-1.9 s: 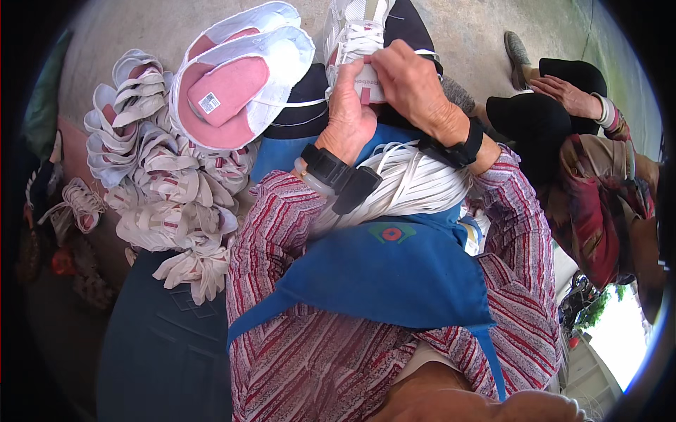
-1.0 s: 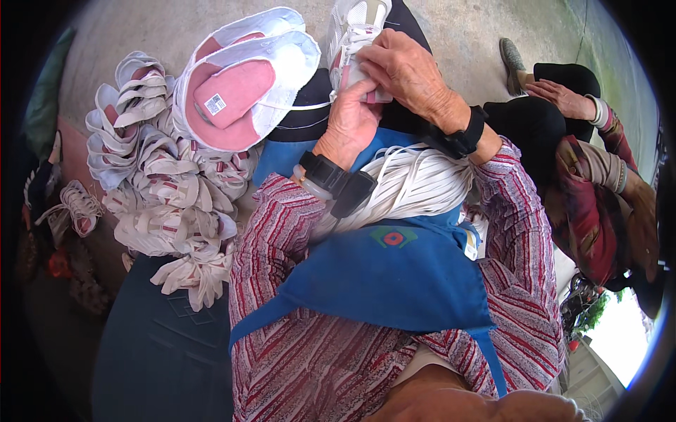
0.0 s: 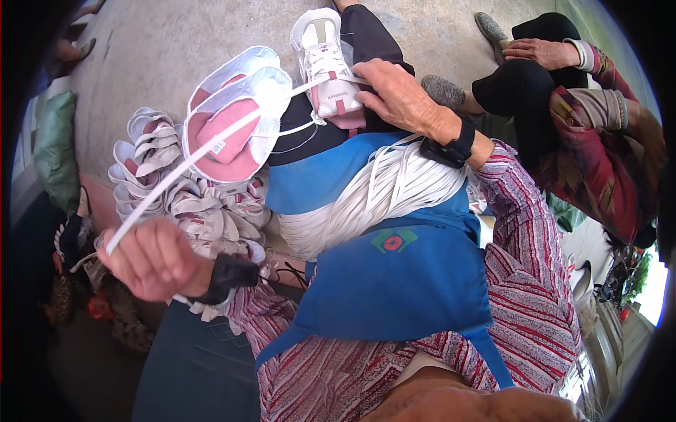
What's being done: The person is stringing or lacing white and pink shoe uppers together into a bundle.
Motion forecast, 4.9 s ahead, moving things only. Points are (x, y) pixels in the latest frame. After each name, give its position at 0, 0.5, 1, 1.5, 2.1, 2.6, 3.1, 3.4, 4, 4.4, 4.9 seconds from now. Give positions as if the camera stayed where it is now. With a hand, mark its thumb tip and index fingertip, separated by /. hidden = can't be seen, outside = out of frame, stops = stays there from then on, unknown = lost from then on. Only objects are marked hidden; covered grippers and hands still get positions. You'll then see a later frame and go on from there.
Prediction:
white shoelace: (290, 93) (315, 85) (309, 88) (312, 81) (318, 82) (313, 76) (329, 75) (335, 59) (339, 78) (337, 67) (325, 80)
left hand: (106, 256)/(137, 275) (119, 219)/(124, 209) (126, 205)/(131, 195) (148, 172)/(159, 162) (162, 149)/(177, 141) (241, 95)/(247, 91) (335, 88)/(330, 84) (334, 63)/(327, 63) (338, 82)/(334, 74) (323, 80)/(314, 69) (307, 93)/(298, 90)
right hand: (364, 86)/(362, 67) (382, 71)/(382, 68) (346, 80)/(346, 75) (351, 83)/(346, 77) (355, 84)/(354, 83) (345, 83)/(349, 80) (350, 77)/(352, 85) (345, 65)/(341, 73) (352, 64)/(358, 77) (360, 63)/(373, 69) (359, 72)/(363, 71)

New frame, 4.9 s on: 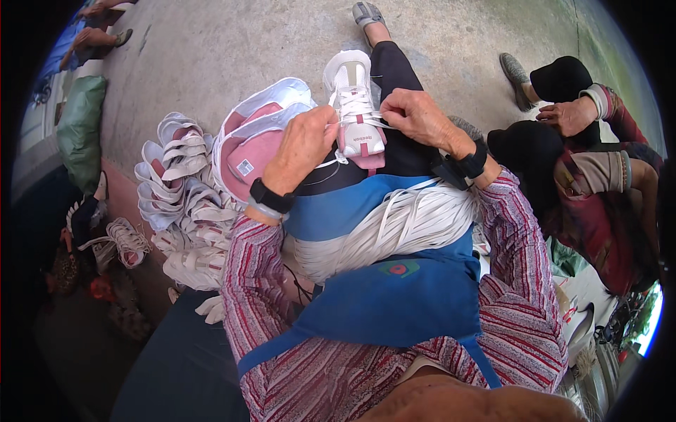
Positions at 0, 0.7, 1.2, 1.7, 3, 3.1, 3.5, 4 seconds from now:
left hand: (340, 126)/(333, 122) (270, 147)/(270, 131) (322, 141)/(324, 145) (318, 140)/(319, 139) (330, 111)/(328, 111) (331, 111)/(330, 112) (330, 111)/(326, 112) (335, 117)/(328, 115)
right hand: (388, 113)/(391, 112) (399, 128)/(396, 117) (428, 57)/(439, 102) (446, 109)/(447, 122) (408, 132)/(405, 128) (406, 126)/(402, 120) (399, 112)/(398, 108) (386, 110)/(385, 107)

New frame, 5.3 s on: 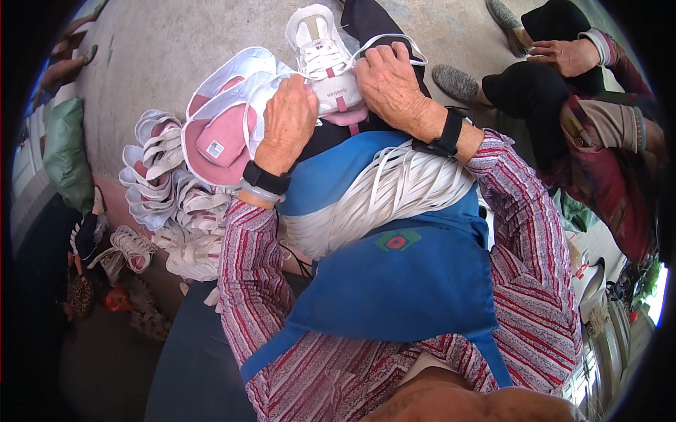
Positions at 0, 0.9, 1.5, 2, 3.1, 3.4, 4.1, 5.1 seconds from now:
white and pink shoe upper: (326, 65) (325, 63) (307, 104) (306, 114) (320, 67) (318, 70) (316, 67) (321, 63)
white shoelace: (330, 70) (325, 60) (334, 153) (360, 180) (363, 129) (367, 132) (327, 83) (321, 65)
left hand: (310, 88)/(302, 87) (323, 85)/(319, 82) (409, 257)/(405, 251) (346, 121)/(366, 131) (412, 189)/(417, 186) (435, 205)/(434, 216) (138, 260)/(144, 262) (305, 72)/(301, 66)
right hand: (366, 77)/(371, 69) (353, 70)/(350, 64) (369, 155)/(367, 152) (422, 350)/(422, 335) (354, 92)/(360, 73) (351, 89)/(339, 114) (408, 77)/(410, 87) (347, 91)/(320, 68)

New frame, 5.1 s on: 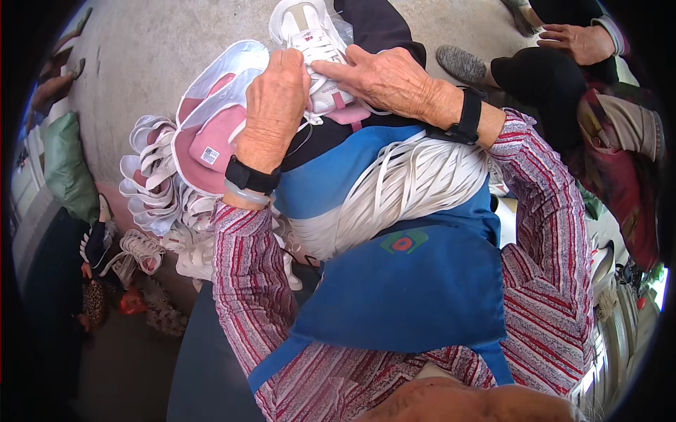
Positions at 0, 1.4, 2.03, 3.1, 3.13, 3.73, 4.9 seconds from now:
white shoelace: (319, 59) (322, 67) (318, 72) (335, 69) (335, 69) (335, 75) (321, 70)
left hand: (302, 67)/(297, 62) (311, 77)/(306, 71) (302, 87)/(292, 82) (293, 85)/(293, 78) (288, 87)/(288, 79) (116, 201)/(119, 191) (287, 88)/(285, 90)
right hand: (349, 85)/(318, 62) (346, 74)/(347, 59) (346, 77)/(353, 64) (466, 49)/(466, 44) (465, 49)/(465, 44) (449, 43)/(415, 65) (403, 39)/(392, 29)

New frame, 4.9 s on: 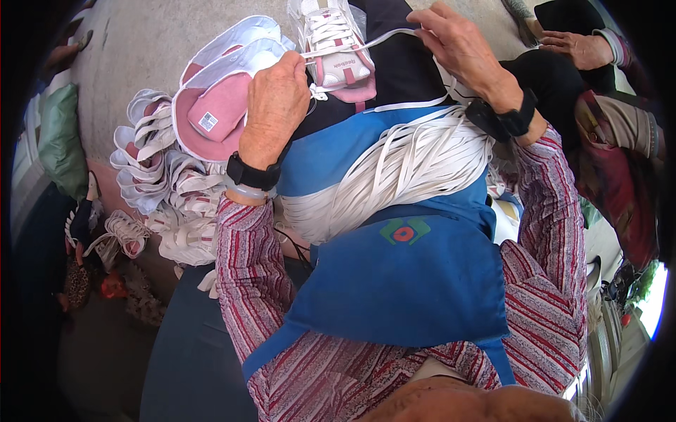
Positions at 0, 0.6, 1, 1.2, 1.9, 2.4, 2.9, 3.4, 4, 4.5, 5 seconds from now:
white and pink shoe upper: (335, 42) (331, 42) (333, 41) (333, 43) (329, 43) (329, 39) (332, 41) (334, 39) (317, 31) (329, 38) (314, 37)
white shoelace: (340, 50) (337, 50) (339, 51) (338, 51) (329, 50) (331, 47) (339, 44) (338, 39) (317, 33) (330, 42) (331, 53)
left hand: (303, 63)/(300, 66) (302, 59)/(302, 66) (302, 56)/(302, 64) (310, 52)/(304, 55) (315, 68)/(302, 66) (309, 64)/(306, 59) (320, 64)/(319, 56) (322, 63)/(322, 56) (325, 81)/(322, 77) (342, 75)/(341, 70) (345, 64)/(345, 53)
right hand: (422, 31)/(413, 20) (412, 102)/(414, 99) (407, 92)/(406, 86) (396, 81)/(394, 76) (368, 47)/(366, 44) (373, 48)/(377, 43) (365, 63)/(374, 51) (365, 51)/(363, 41) (357, 51)/(348, 38) (360, 59)/(358, 53) (344, 64)/(350, 72)

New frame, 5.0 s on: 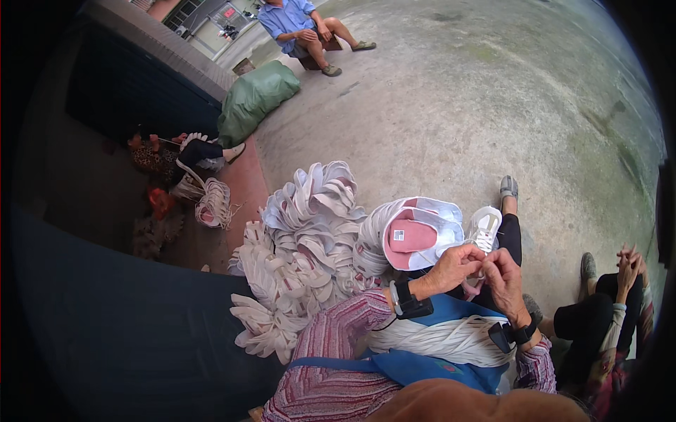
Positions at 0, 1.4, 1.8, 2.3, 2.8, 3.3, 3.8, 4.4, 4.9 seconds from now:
white shoelace: (483, 253) (485, 273) (487, 284) (486, 283) (485, 278) (485, 272) (474, 278) (459, 301) (475, 282)
left hand: (483, 263)/(485, 258) (472, 254)/(468, 246) (473, 259)/(471, 253) (479, 257)/(481, 250) (503, 252)/(495, 248) (487, 243)/(480, 240) (489, 249)/(488, 244) (473, 288)/(470, 297) (478, 313)/(474, 327)
right hand: (486, 262)/(485, 267) (490, 305)/(485, 316) (503, 336)/(496, 341) (500, 304)/(496, 316) (500, 297)/(496, 306) (491, 296)/(486, 306) (449, 326)/(447, 328) (413, 337)/(413, 333) (479, 292)/(470, 294)

